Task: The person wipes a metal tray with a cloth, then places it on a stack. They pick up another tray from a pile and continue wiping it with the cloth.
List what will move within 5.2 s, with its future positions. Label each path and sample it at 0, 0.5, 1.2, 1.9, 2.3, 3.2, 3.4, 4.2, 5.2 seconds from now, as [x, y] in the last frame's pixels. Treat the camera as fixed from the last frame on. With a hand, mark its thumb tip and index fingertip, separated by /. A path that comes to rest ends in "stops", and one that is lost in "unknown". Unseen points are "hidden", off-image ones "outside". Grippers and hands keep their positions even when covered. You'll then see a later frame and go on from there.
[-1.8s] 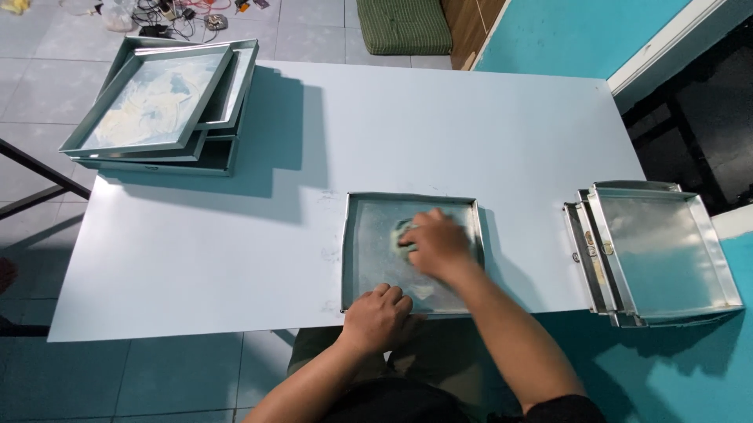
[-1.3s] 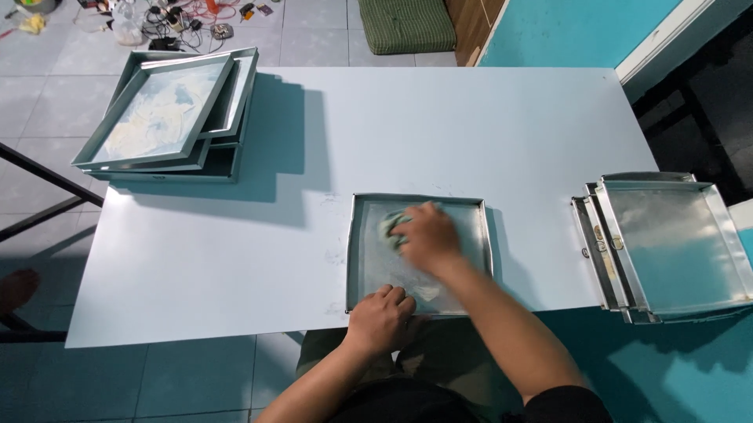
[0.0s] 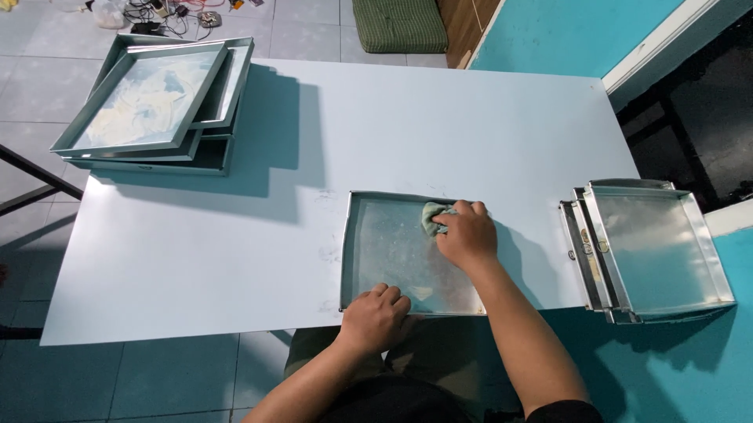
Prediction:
green cloth: [438, 219] [374, 249] [438, 227] [432, 226] [375, 245] [375, 244] [380, 258] [379, 249] [377, 266]
left hand: [417, 317]/[402, 309] [416, 314]/[396, 310] [393, 291]/[378, 293] [345, 239]/[339, 245] stops
right hand: [443, 232]/[434, 218] [385, 263]/[371, 252] [443, 246]/[438, 228] [435, 247]/[432, 235] [379, 271]/[369, 262] [363, 277]/[356, 269] [392, 280]/[384, 273] [368, 281]/[360, 273] [365, 301]/[358, 293]

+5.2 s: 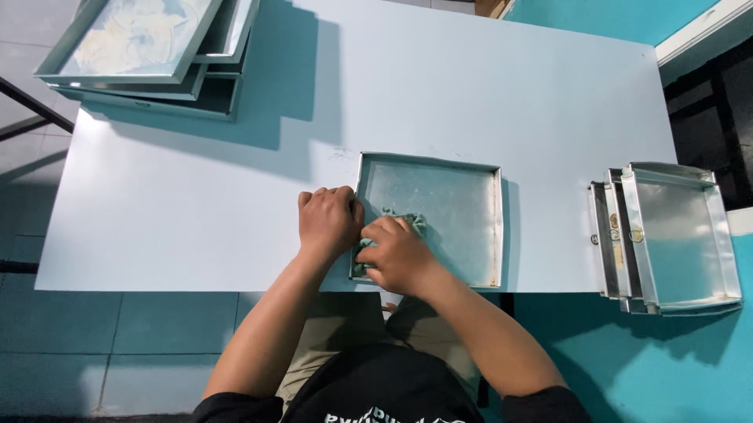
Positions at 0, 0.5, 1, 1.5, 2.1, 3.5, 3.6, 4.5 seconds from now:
green cloth: [388, 235] [457, 248] [389, 234] [461, 252] [384, 240] [438, 218] [454, 212] [468, 231]
right hand: [373, 270]/[366, 262] [470, 264]/[462, 263] [373, 272]/[369, 274] [473, 266]/[468, 270] [388, 266]/[380, 260] [440, 248]/[425, 213] [457, 241]/[446, 205] [472, 261]/[457, 252]

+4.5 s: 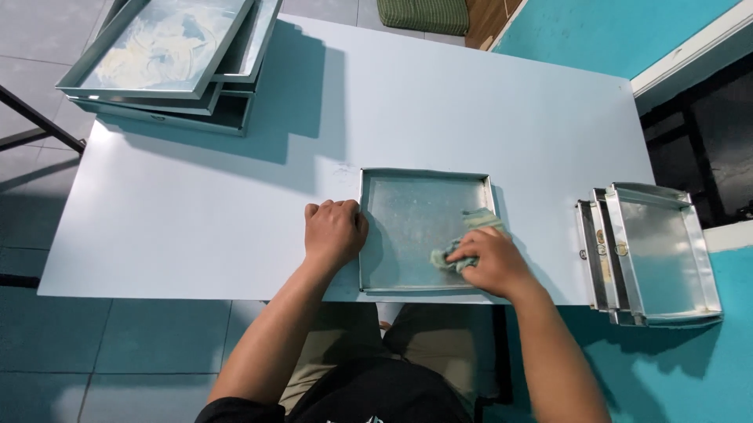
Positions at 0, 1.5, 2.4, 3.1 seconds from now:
green cloth: [465, 242] [431, 231] [454, 233] [432, 230]
right hand: [469, 271]/[455, 263] [413, 258]/[397, 240] [453, 257]/[444, 237] [424, 257]/[410, 241]

